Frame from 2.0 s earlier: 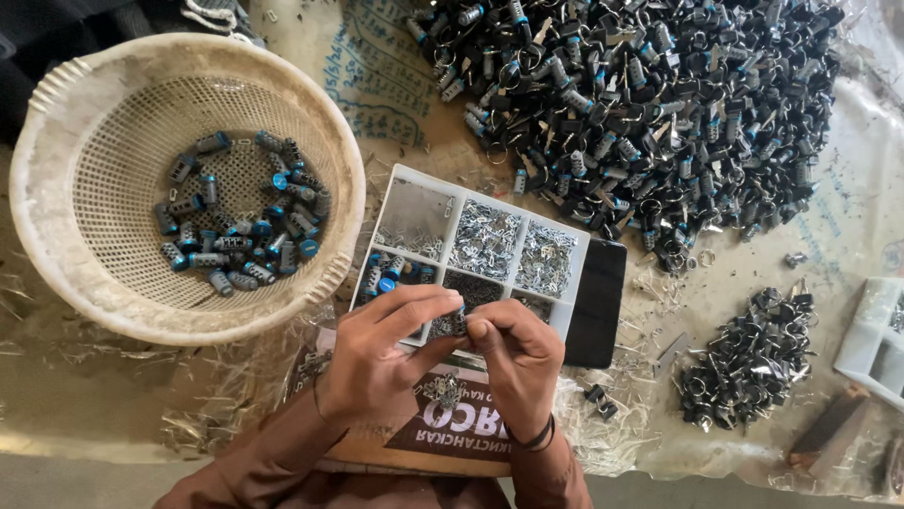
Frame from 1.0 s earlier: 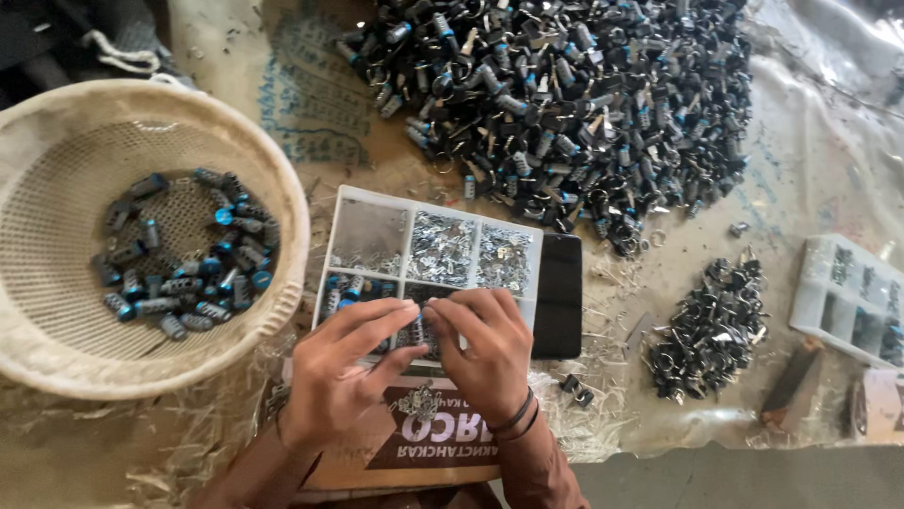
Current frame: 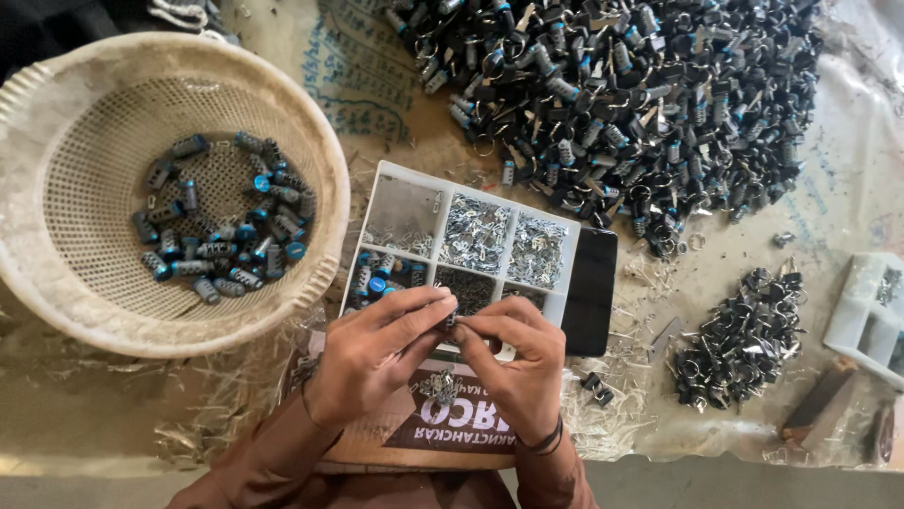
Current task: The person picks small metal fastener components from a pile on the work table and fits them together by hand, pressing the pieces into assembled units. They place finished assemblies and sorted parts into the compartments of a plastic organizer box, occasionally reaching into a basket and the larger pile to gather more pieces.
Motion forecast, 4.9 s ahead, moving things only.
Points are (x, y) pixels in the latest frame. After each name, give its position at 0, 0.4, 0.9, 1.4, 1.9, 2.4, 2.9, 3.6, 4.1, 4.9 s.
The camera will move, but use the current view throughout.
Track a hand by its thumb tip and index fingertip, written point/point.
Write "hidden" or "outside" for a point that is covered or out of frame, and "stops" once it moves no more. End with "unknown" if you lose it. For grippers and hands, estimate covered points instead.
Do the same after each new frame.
grey lock cylinder with blue cap: (448, 321) (453, 329) (451, 332) (446, 333) (445, 330) (441, 331) (439, 326) (432, 325) (433, 322) (425, 325)
left hand: (434, 336)/(448, 301) (438, 340)/(456, 312) (447, 353)/(455, 311) (444, 349)/(450, 309) (439, 350)/(451, 314) (439, 347)/(444, 307) (437, 344)/(439, 303) (431, 336)/(438, 299) (433, 335)/(430, 296) (431, 337)/(430, 298)
right hand: (461, 331)/(463, 320) (464, 333)/(462, 328) (474, 337)/(474, 333) (463, 337)/(464, 329) (450, 334)/(461, 328) (453, 307)/(446, 287) (459, 333)/(457, 324) (459, 309)/(474, 296) (457, 317)/(456, 316) (463, 312)/(467, 318)

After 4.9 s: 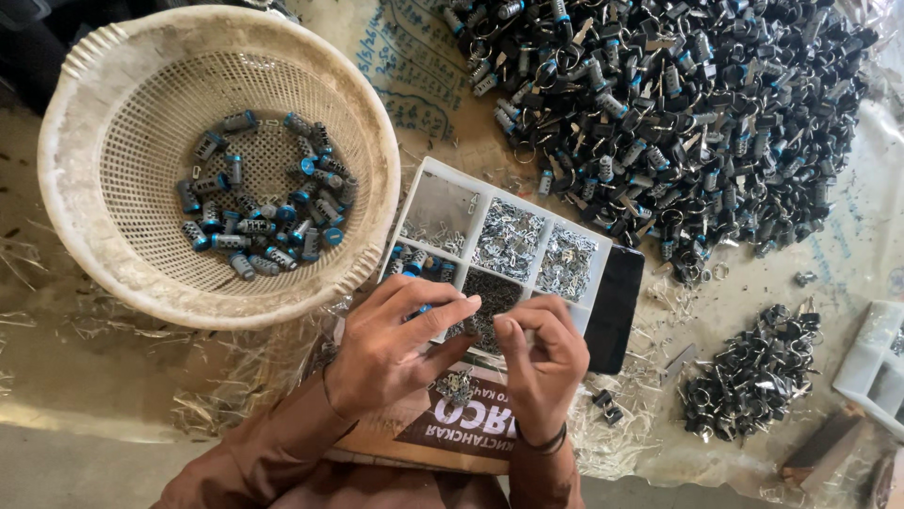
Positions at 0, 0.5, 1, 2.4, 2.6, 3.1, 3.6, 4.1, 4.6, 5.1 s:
grey lock cylinder with blue cap: (463, 325) (464, 325) (484, 323) (498, 332) (503, 327) (505, 326) (504, 325) (504, 322) (505, 328) (505, 331)
large heap of lock cylinders with keys: (671, 113) (671, 113) (671, 113) (715, 76) (713, 89) (716, 86) (730, 88) (768, 76) (794, 87) (774, 91)
left hand: (466, 338)/(473, 298) (464, 338)/(477, 297) (478, 340)/(483, 303) (491, 346)/(498, 310) (497, 341)/(506, 305) (498, 341)/(508, 305) (496, 338)/(506, 303) (496, 337)/(505, 301) (498, 339)/(508, 304) (499, 344)/(508, 309)
right hand: (497, 316)/(500, 322) (471, 326)/(484, 320) (603, 222)/(701, 182) (639, 229)/(761, 164) (671, 203)/(793, 138) (672, 218)/(766, 157) (641, 149)/(701, 144) (561, 129)/(612, 24) (573, 132)/(635, 13) (664, 146)/(763, 70)

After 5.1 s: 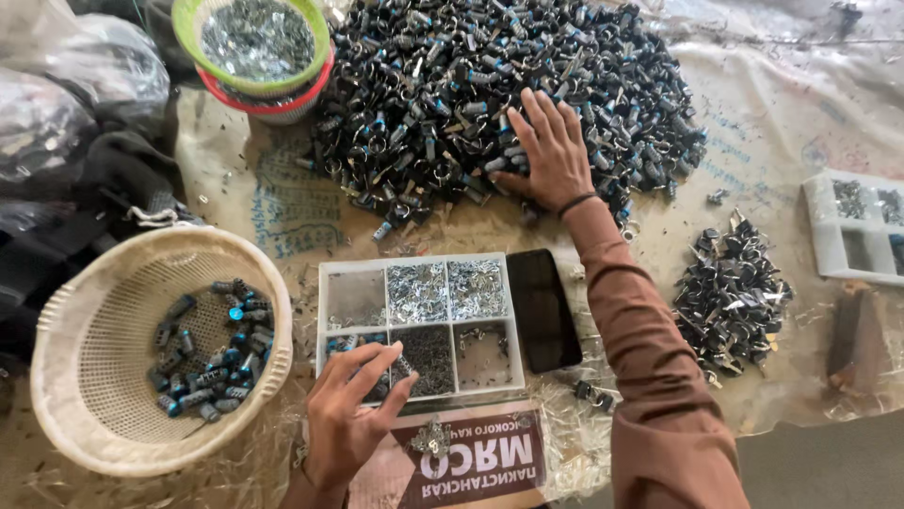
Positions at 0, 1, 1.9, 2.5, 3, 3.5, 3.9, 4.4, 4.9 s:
grey lock cylinder with blue cap: (404, 365) (491, 500) (397, 499) (432, 499) (466, 504) (460, 502) (462, 504) (439, 486) (463, 497)
large heap of lock cylinders with keys: (501, 106) (543, 243) (543, 243) (543, 243) hidden hidden hidden hidden hidden
left hand: (408, 378)/(394, 346) outside/(494, 482) outside/(390, 476) outside/(428, 477) outside/(466, 483) outside/(454, 484) outside/(454, 486) (436, 504)/(433, 467) outside/(456, 480)
right hand: (478, 171)/(504, 93) outside/(488, 471) outside/(449, 456) outside/(462, 476) (495, 491)/(503, 487) (473, 492)/(475, 492) (474, 499)/(476, 478) outside/(470, 484) (481, 503)/(489, 492)

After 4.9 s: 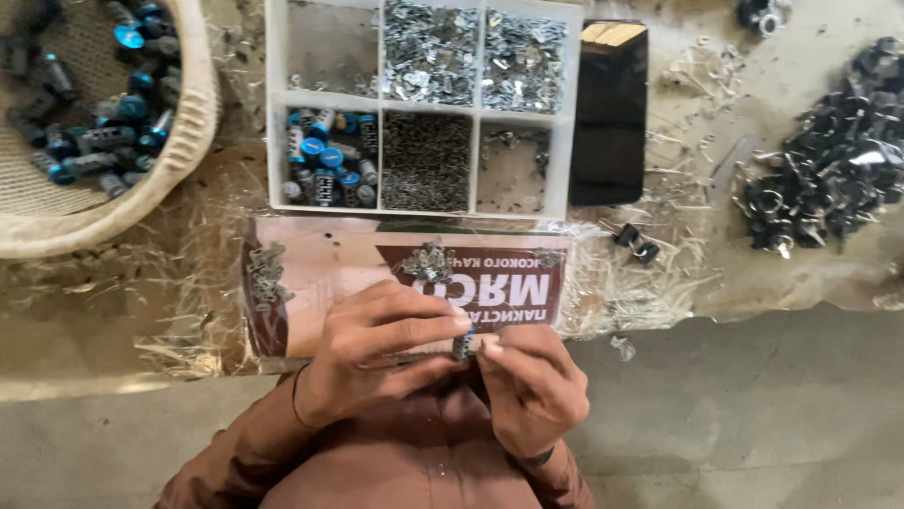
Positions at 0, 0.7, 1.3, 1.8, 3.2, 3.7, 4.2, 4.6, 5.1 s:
grey lock cylinder with blue cap: (463, 344) (474, 341) (499, 368) (484, 328) (493, 351) (391, 300) (458, 341) (460, 345) (465, 349)
left hand: (448, 362)/(458, 324) (456, 360)/(469, 320) (483, 379)/(504, 346) (477, 343)/(482, 306) (478, 360)/(495, 329) (395, 328)/(377, 276) (448, 357)/(455, 320) (444, 363)/(456, 323) (449, 364)/(462, 326)
right hand: (483, 349)/(497, 341) (491, 343)/(499, 316) (508, 369)/(508, 346) (477, 341)/(536, 282) (495, 363)/(513, 344) (418, 351)/(437, 308) (491, 333)/(499, 325) (473, 348)/(488, 345) (486, 353)/(492, 328)

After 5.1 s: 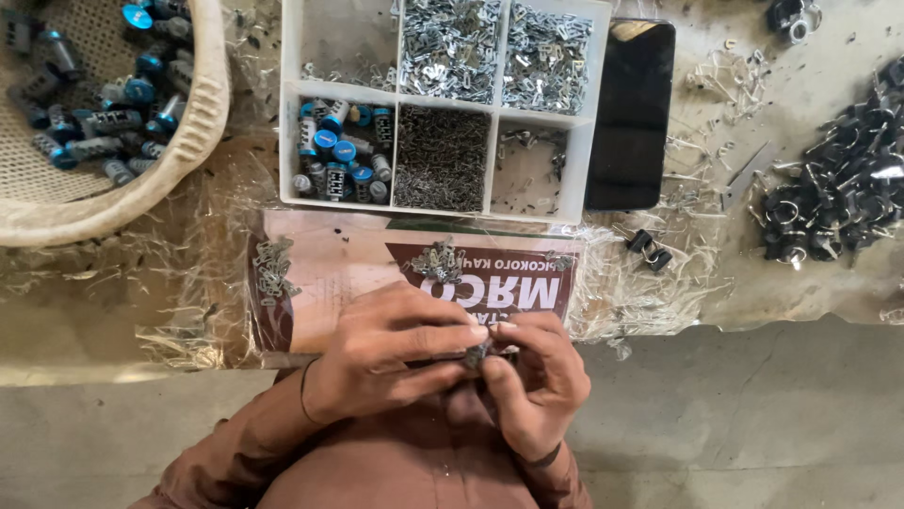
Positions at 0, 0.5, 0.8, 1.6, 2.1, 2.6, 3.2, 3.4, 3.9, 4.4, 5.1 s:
grey lock cylinder with blue cap: (476, 353) (253, 330) (170, 344) (421, 353) (437, 356) (405, 328) (437, 346) (436, 345) (454, 346) (459, 341) (467, 335)
pair of black-headed keys on a ring: (648, 250) (648, 250) (648, 250) (648, 250) (648, 250) (648, 250) (648, 250) (648, 250) (648, 250) (648, 250) (525, 346)
left hand: (459, 369)/(476, 332) (269, 357)/(229, 309) (201, 361)/(137, 329) (410, 372)/(410, 330) (419, 372)/(423, 335) (398, 347)/(397, 307) (428, 365)/(429, 325) (425, 369)/(426, 324) (434, 366)/(439, 322) (433, 326)/(450, 304) (458, 349)/(470, 328)
right hand: (495, 357)/(502, 332) (337, 372)/(331, 337) (295, 363)/(296, 308) (462, 372)/(472, 368) (446, 365)/(461, 357) (435, 341)/(464, 290) (484, 351)/(484, 348) (463, 356)/(471, 351) (472, 355)/(487, 318) (589, 289)/(613, 279) (536, 354)/(557, 332)

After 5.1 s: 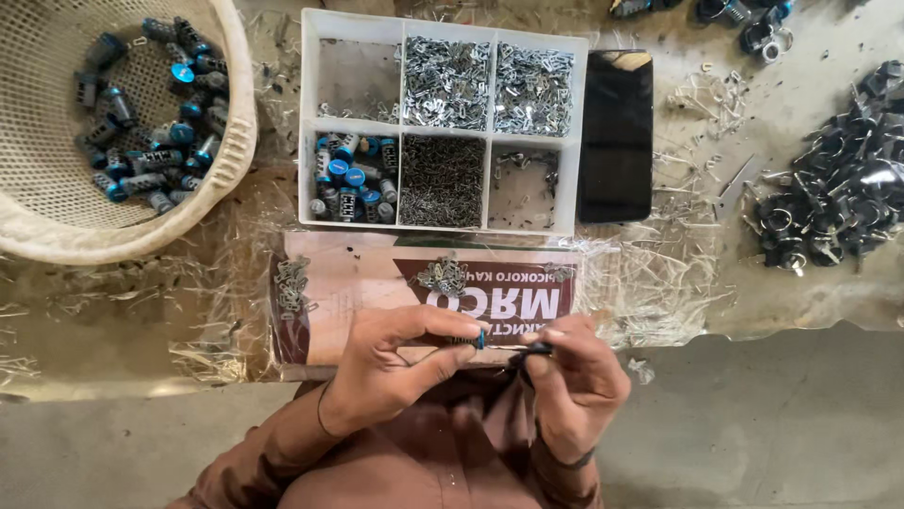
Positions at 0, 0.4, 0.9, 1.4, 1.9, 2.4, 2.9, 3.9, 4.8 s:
grey lock cylinder with blue cap: (468, 339) (464, 349) (443, 358) (403, 334) (394, 330) (393, 330) (394, 323) (404, 321) (423, 352)
pair of black-headed keys on a ring: (528, 355) (518, 352) (492, 362) (555, 354) (602, 456) (440, 355) (420, 349) (441, 331) (468, 350)
left hand: (460, 353)/(471, 332) (459, 361)/(464, 341) (439, 358)/(448, 348) (404, 342)/(408, 322) (389, 344)/(401, 321) (388, 341)/(392, 324) (378, 342)/(387, 322) (382, 337)/(397, 314) (421, 367)/(418, 343)
right hand: (535, 357)/(553, 335) (516, 358)/(528, 338) (488, 367)/(505, 357) (554, 368)/(563, 334) (600, 463)/(607, 441) (425, 353)/(430, 347) (417, 339)/(418, 339) (450, 340)/(455, 323) (451, 351)/(446, 337)

